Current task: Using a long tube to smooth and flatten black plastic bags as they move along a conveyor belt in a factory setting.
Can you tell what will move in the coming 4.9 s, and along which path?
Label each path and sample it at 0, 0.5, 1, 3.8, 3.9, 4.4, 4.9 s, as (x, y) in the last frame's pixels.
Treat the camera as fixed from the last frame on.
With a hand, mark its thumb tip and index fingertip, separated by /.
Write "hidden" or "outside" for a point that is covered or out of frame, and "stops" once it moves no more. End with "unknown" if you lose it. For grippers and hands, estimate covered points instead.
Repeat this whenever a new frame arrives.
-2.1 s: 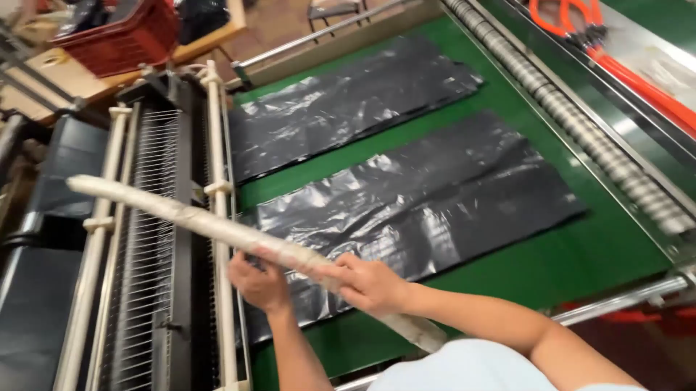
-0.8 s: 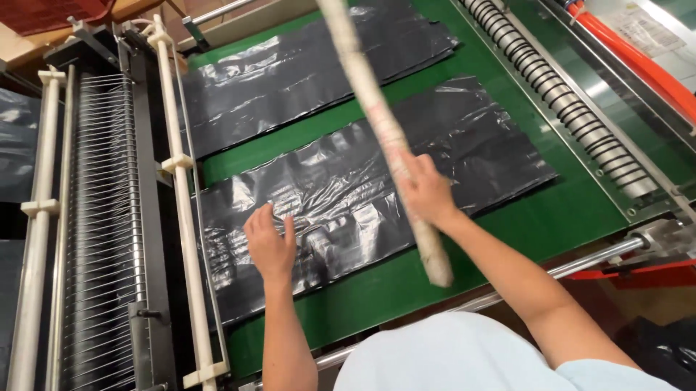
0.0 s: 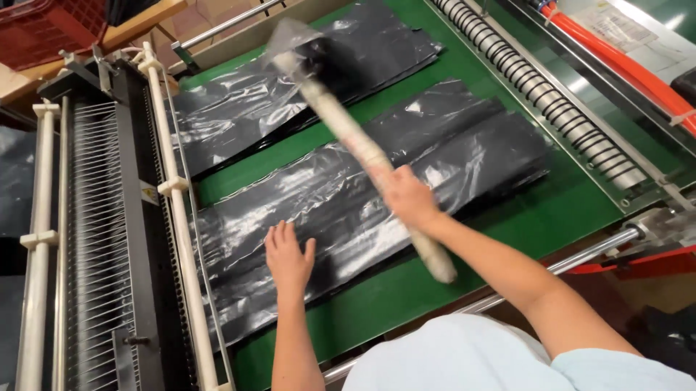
long white wrapped tube: (364, 152) (413, 130) (352, 133) (272, 238) (283, 216) (438, 128) (427, 136)
left hand: (310, 244)/(291, 226) (338, 248)/(320, 230) (282, 236)/(260, 226) (262, 239)/(246, 236) (282, 239)/(263, 227) (365, 269)/(361, 246) (376, 277)/(370, 263)
right hand: (385, 193)/(392, 179) (426, 170)/(423, 145) (394, 198)/(384, 170) (331, 280)/(310, 258) (340, 260)/(321, 237) (442, 172)/(443, 150) (441, 183)/(445, 158)

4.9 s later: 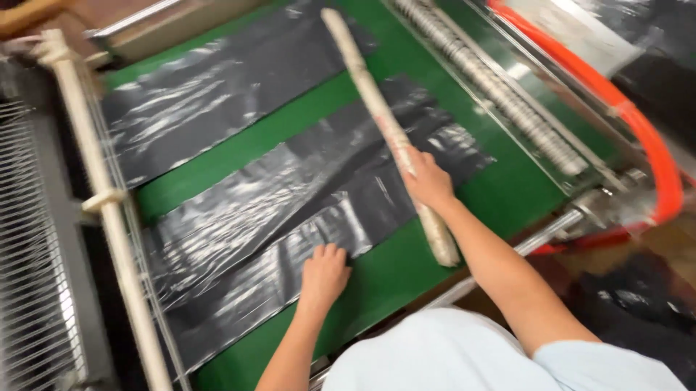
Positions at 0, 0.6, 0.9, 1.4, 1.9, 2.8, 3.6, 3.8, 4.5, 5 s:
long white wrapped tube: (388, 128) (294, 143) (210, 219) (301, 170) (379, 117) (162, 231) (361, 126) (337, 130) (223, 200) (372, 129)
left hand: (346, 274)/(340, 261) (344, 265)/(331, 253) (220, 245)/(210, 236) (270, 249)/(253, 234) (303, 255)/(285, 236) (202, 266)/(181, 246) (293, 244)/(274, 235) (267, 238)/(243, 230) (241, 251)/(206, 237) (292, 248)/(272, 237)
right hand: (405, 175)/(407, 149) (346, 196)/(337, 161) (292, 266)/(273, 234) (329, 204)/(320, 188) (390, 160)/(389, 134) (279, 274)/(249, 258) (380, 165)/(376, 142) (358, 177)/(352, 150) (299, 247)/(278, 224) (393, 168)/(388, 144)

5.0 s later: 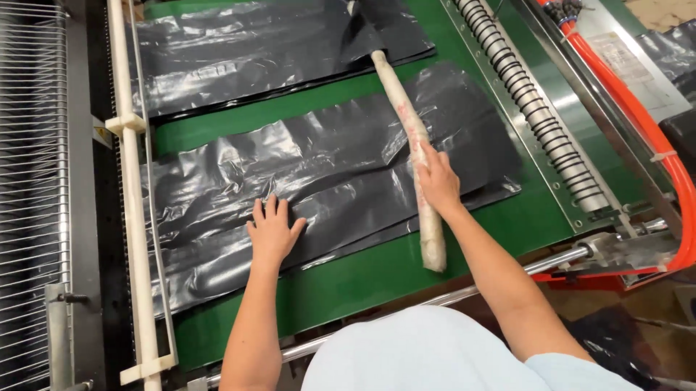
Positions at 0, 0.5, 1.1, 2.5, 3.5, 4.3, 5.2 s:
long white wrapped tube: (411, 124) (435, 122) (440, 118) (334, 118) (410, 120) (201, 191) (425, 115)
left hand: (304, 220)/(285, 205) (304, 229)/(289, 209) (305, 207)/(298, 199) (276, 203)/(262, 190) (303, 236)/(289, 213) (218, 204)/(206, 207) (311, 236)/(296, 213)
right hand: (422, 167)/(422, 142) (455, 150)/(450, 138) (462, 150)/(459, 130) (370, 192)/(364, 166) (421, 167)/(421, 141) (323, 253)/(298, 233) (426, 162)/(429, 140)

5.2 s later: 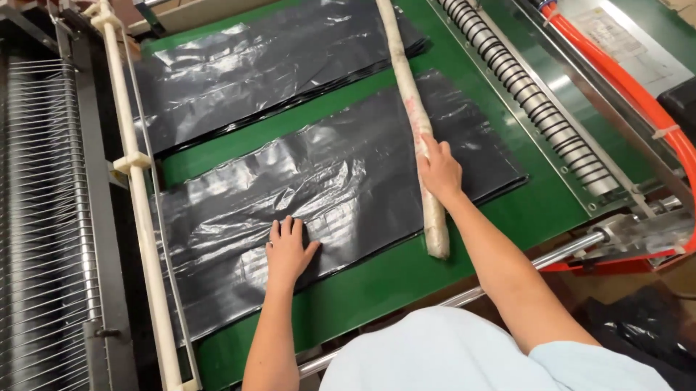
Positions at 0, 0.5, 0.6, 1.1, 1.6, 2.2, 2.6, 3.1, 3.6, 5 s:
long white wrapped tube: (415, 112) (236, 165) (204, 212) (328, 156) (434, 119) (358, 118) (255, 217) (407, 125) (390, 122) (415, 98)
left hand: (317, 245)/(300, 224) (252, 220)/(219, 212) (230, 228)/(202, 227) (277, 226)/(251, 211) (322, 245)/(302, 223) (267, 221)/(249, 207) (237, 231)/(221, 230) (297, 240)/(278, 221) (297, 238)/(278, 218) (321, 244)/(306, 225)
right hand: (423, 159)/(422, 136) (339, 237)/(320, 217) (322, 267)/(297, 248) (353, 199)/(347, 181) (427, 156)/(431, 134) (380, 186)/(373, 159) (339, 257)/(319, 245) (410, 162)/(412, 136) (394, 171)/(396, 147) (417, 155)/(418, 131)

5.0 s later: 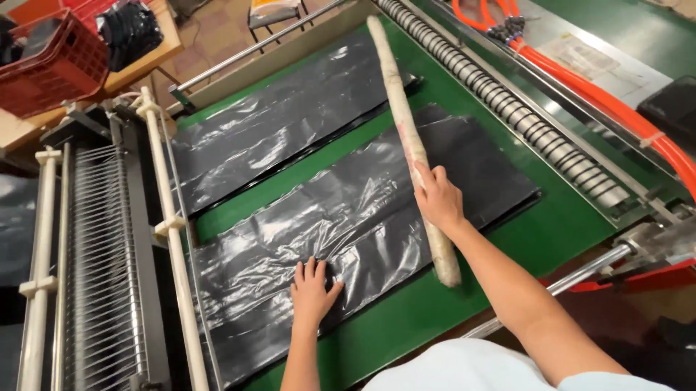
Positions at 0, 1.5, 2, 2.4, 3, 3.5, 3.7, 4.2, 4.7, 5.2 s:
long white wrapped tube: (409, 136) (253, 242) (233, 240) (236, 240) (235, 240) (313, 214) (392, 173) (410, 152) (412, 162) (313, 209)
left hand: (340, 283)/(324, 265) (305, 266)/(284, 249) (315, 273)/(286, 261) (313, 279)/(278, 262) (303, 277)/(294, 278) (316, 268)/(306, 259) (352, 284)/(342, 267) (365, 296)/(355, 283) (369, 292)/(353, 284) (329, 265)/(320, 261)
right hand: (420, 187)/(416, 165) (359, 285)/(337, 275) (361, 286)/(339, 278) (367, 281)/(340, 275) (367, 286)/(339, 274) (366, 256)/(354, 238) (408, 208)/(403, 184) (426, 199)/(424, 175) (428, 206)/(425, 171) (378, 264)/(364, 231)

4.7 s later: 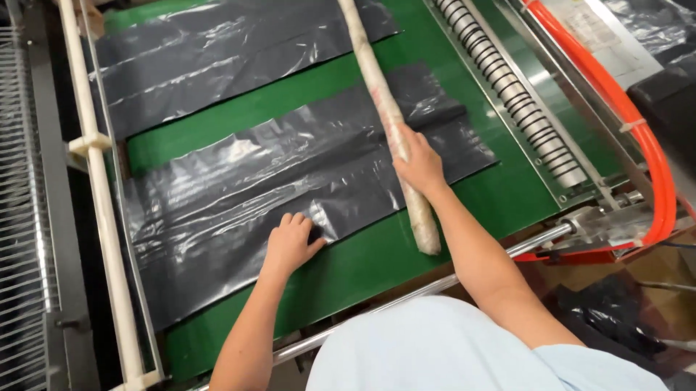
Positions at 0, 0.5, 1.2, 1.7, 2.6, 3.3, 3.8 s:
long white wrapped tube: (387, 112) (273, 146) (366, 107) (386, 106) (224, 169) (394, 105) (166, 209)
left hand: (322, 243)/(307, 234) (284, 211)/(274, 205) (275, 222)/(258, 203) (289, 224)/(270, 200) (227, 209)/(204, 199) (287, 225)/(267, 207) (196, 220)/(190, 227)
right hand: (396, 162)/(399, 124) (338, 215)/(327, 178) (377, 163)/(378, 162) (394, 153)/(395, 119) (309, 230)/(287, 207) (399, 150)/(401, 121) (310, 263)/(283, 242)

